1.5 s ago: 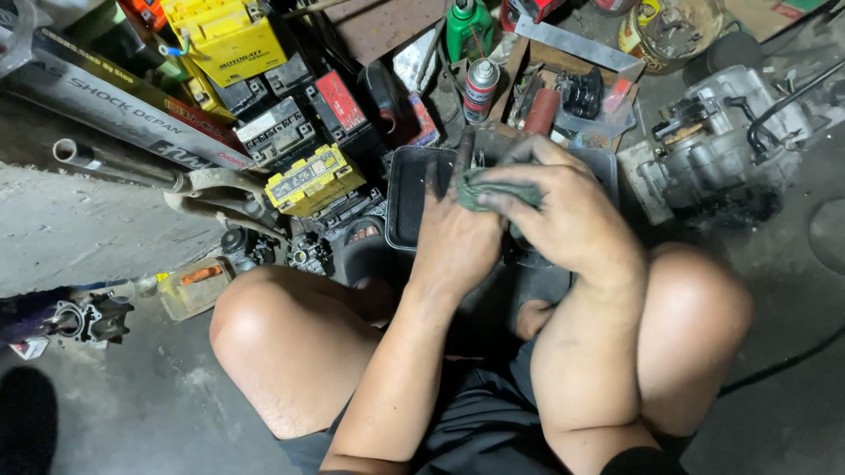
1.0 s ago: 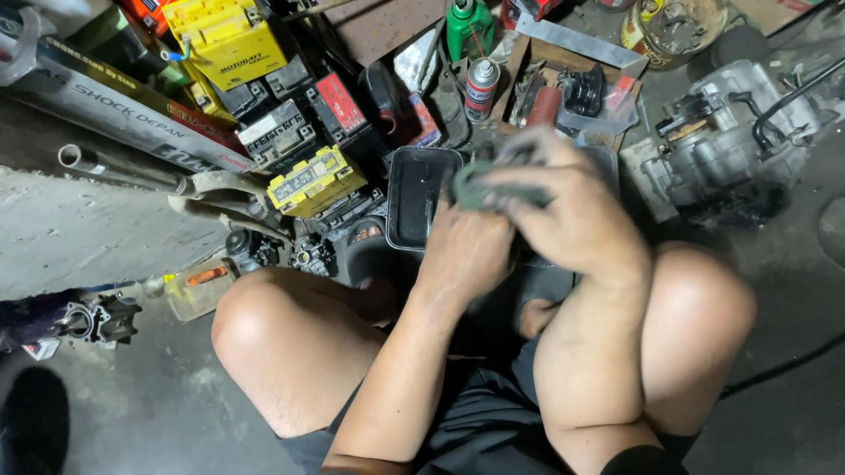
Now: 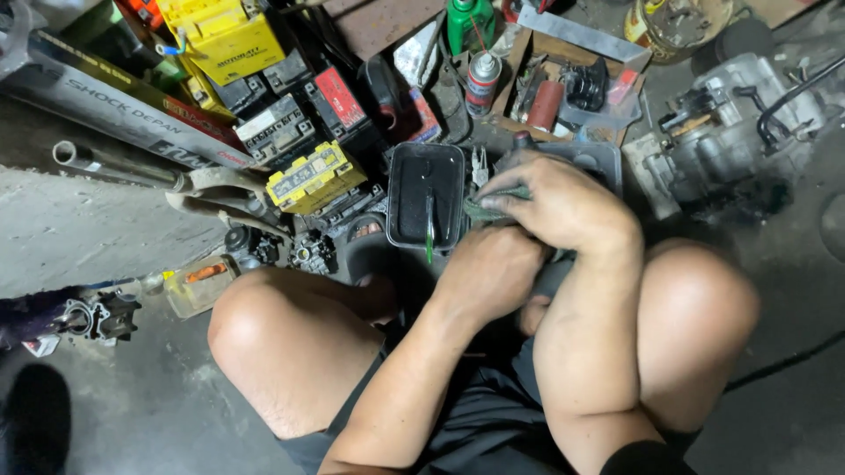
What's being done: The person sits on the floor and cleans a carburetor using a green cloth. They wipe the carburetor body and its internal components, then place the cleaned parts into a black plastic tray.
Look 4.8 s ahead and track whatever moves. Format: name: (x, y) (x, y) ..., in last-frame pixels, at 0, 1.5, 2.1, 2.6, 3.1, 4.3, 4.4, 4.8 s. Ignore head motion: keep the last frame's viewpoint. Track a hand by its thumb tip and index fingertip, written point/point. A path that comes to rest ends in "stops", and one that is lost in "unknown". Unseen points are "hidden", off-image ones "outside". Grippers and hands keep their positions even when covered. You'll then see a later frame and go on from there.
green cloth: (494, 202) (494, 203) (523, 181) (510, 185) (503, 183) (505, 206) (502, 203) (493, 189)
left hand: (535, 253)/(532, 264) (536, 262)/(535, 264) (368, 161)/(449, 114) (351, 171)/(452, 117) (391, 171)/(475, 131) (520, 192)/(501, 194) (512, 175)/(493, 177) (502, 176)/(486, 175)
right hand: (492, 201)/(479, 198) (496, 206)/(484, 202) (540, 151)/(537, 127) (513, 160)/(517, 136) (501, 157)/(506, 132) (546, 187)/(527, 174) (527, 199)/(514, 191) (530, 198)/(527, 186)

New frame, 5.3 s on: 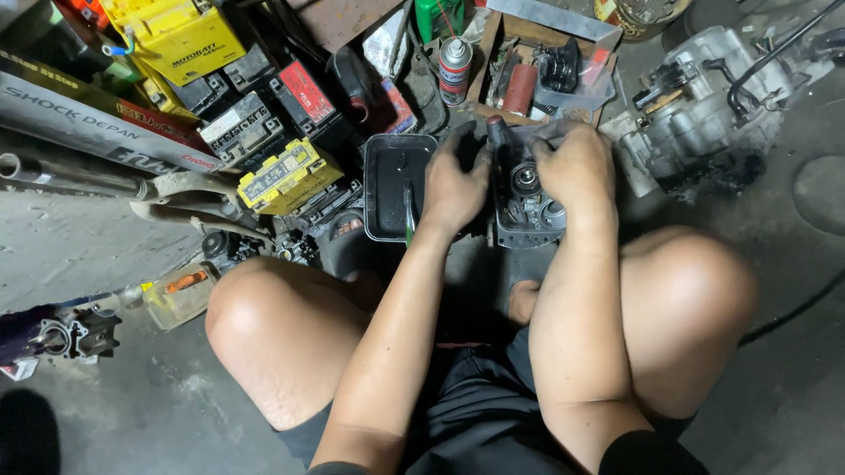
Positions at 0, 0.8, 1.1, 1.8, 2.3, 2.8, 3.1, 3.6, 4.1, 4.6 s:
silver carburetor body: (535, 211) (535, 211) (535, 211) (535, 211) (543, 215) (535, 207) (528, 202) (526, 203) stops
black carburetor slide with diaphragm: (524, 178) (524, 178) (530, 153) (541, 158) (554, 164) stops
left hand: (490, 149)/(470, 131) (505, 137)/(477, 116) (509, 133)/(468, 110) (506, 149)/(478, 118) (537, 218)/(532, 190) (515, 206)/(523, 187) (509, 200)/(511, 181) (506, 195)/(512, 182) (499, 194)/(502, 186) (503, 187)/(503, 179)
right hand: (537, 148)/(539, 142) (548, 161)/(548, 156) (550, 153)/(549, 148) (545, 157)/(543, 153) (563, 184)/(559, 171) (564, 194)/(556, 192) (571, 191)/(553, 193) (554, 196)/(558, 184) (573, 190)/(577, 189) (572, 196)/(561, 185)

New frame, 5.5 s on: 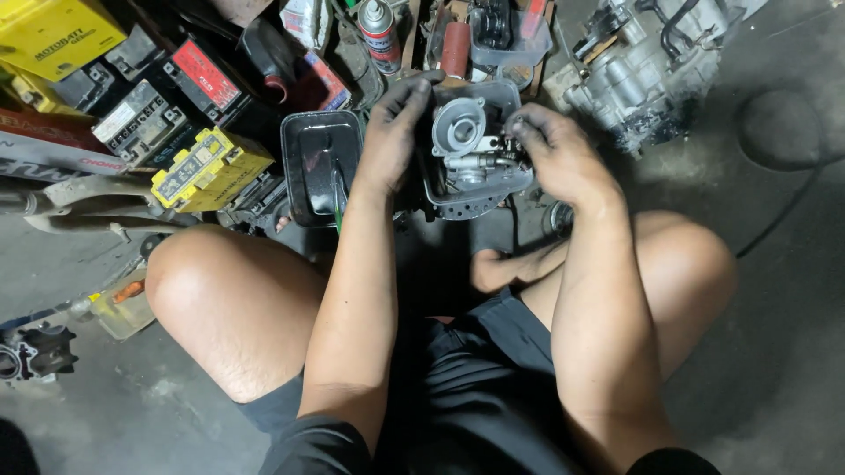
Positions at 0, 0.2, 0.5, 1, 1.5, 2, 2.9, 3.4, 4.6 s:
silver carburetor body: (473, 142) (480, 139) (473, 115) (411, 96) (370, 140) (342, 146) (331, 100) (347, 97) (321, 95)
left hand: (425, 90)/(442, 77) (426, 96)/(411, 84) (401, 83)/(378, 43) (423, 105)/(386, 79) (319, 113)/(355, 103) (310, 122)/(341, 100) (243, 101)/(262, 66) (211, 89)/(257, 37) (167, 83)/(292, 63)
right hand: (521, 132)/(510, 129) (525, 128)/(517, 127) (520, 108)/(513, 109) (458, 108)/(453, 102) (421, 69)/(411, 72) (352, 176)/(352, 106) (388, 76)/(373, 78) (393, 80)/(350, 63) (368, 107)/(341, 111)

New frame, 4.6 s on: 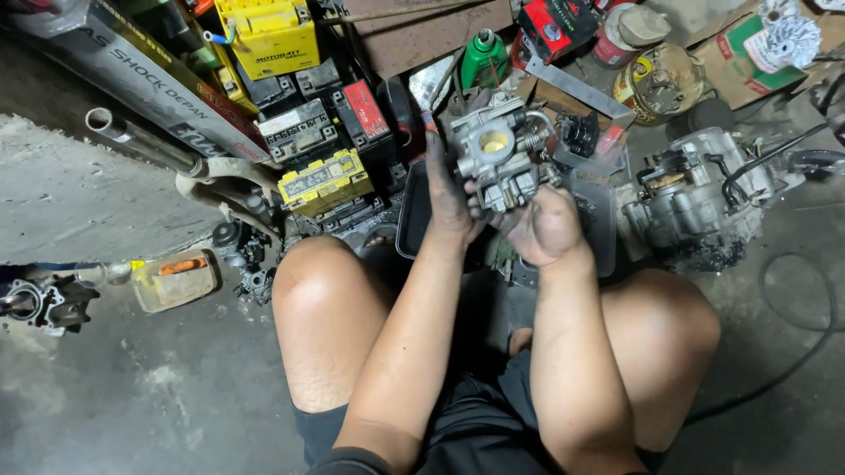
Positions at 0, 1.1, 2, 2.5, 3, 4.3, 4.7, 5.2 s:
silver carburetor body: (502, 156) (501, 174) (520, 185) (488, 173) (492, 178) stops
left hand: (417, 116)/(483, 127) (468, 137)/(497, 148) (491, 150)/(499, 159) (455, 142)/(479, 142) (465, 150)/(485, 154) (481, 147)/(497, 152) stops
right hand: (521, 174)/(499, 170) (558, 154)/(541, 138) (512, 185)/(542, 134) (592, 149)/(579, 158) (566, 169)/(569, 150) (582, 219)/(583, 201) (534, 228)/(540, 218) (537, 239)/(535, 225)

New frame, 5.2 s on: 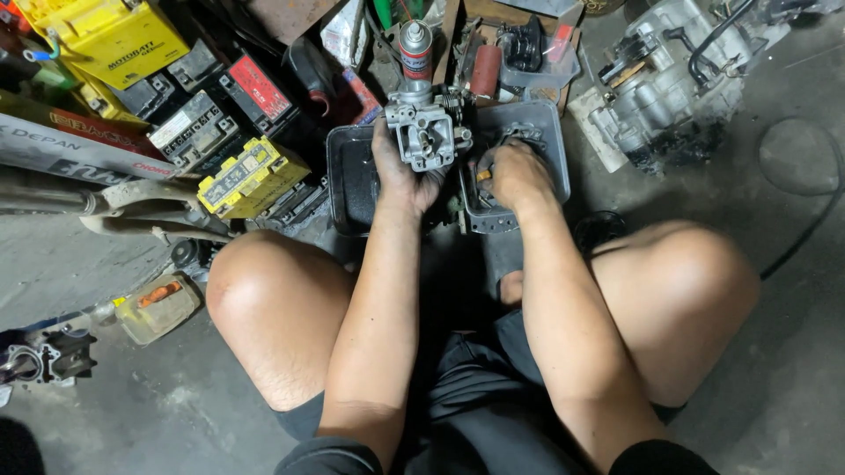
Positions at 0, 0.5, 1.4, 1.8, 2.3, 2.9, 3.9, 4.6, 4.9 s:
silver carburetor body: (428, 131) (429, 132) (437, 125) (441, 135) (471, 156) (471, 121) (442, 122) (442, 113) (436, 118)
orange carburetor float: (485, 172) (507, 131) (432, 142) (478, 103) (478, 96) (523, 84) (436, 131) (445, 119) (439, 124)
left hand: (391, 103)/(414, 103) (391, 104)/(416, 103) (397, 102)/(423, 99) (397, 93)/(436, 101) (405, 94)/(451, 128) (476, 116)/(446, 87) (476, 162)/(424, 91) (458, 150)/(418, 72) (463, 142)/(396, 64)
right hand: (490, 184)/(486, 169) (508, 152)/(515, 139) (412, 162)/(459, 120) (481, 127)/(510, 65) (486, 108)/(491, 56) (517, 95)/(569, 48) (436, 134)/(464, 92) (466, 121)/(480, 99) (463, 128)/(472, 104)

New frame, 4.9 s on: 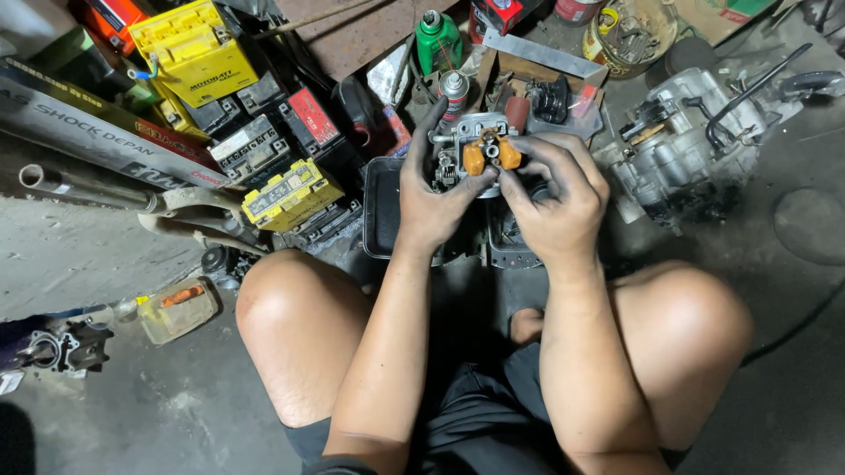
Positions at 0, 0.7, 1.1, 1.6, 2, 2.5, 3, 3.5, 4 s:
orange carburetor float: (491, 154) (491, 151) (493, 158) (478, 151) (477, 149) (474, 150) (481, 152) stops
left hand: (498, 175)/(444, 103) (490, 169)/(455, 132) (494, 171)/(454, 135) (481, 155)/(443, 134) (479, 153)/(442, 132) (477, 152)/(442, 134) (488, 156)/(451, 135) stops
right hand: (500, 162)/(512, 142) (507, 169)/(519, 142) (506, 169)/(509, 134) (541, 187)/(550, 174) (517, 228)/(523, 209) (535, 232)/(535, 221) (541, 189)/(548, 168) (543, 207)/(540, 192) (592, 185)/(591, 176)

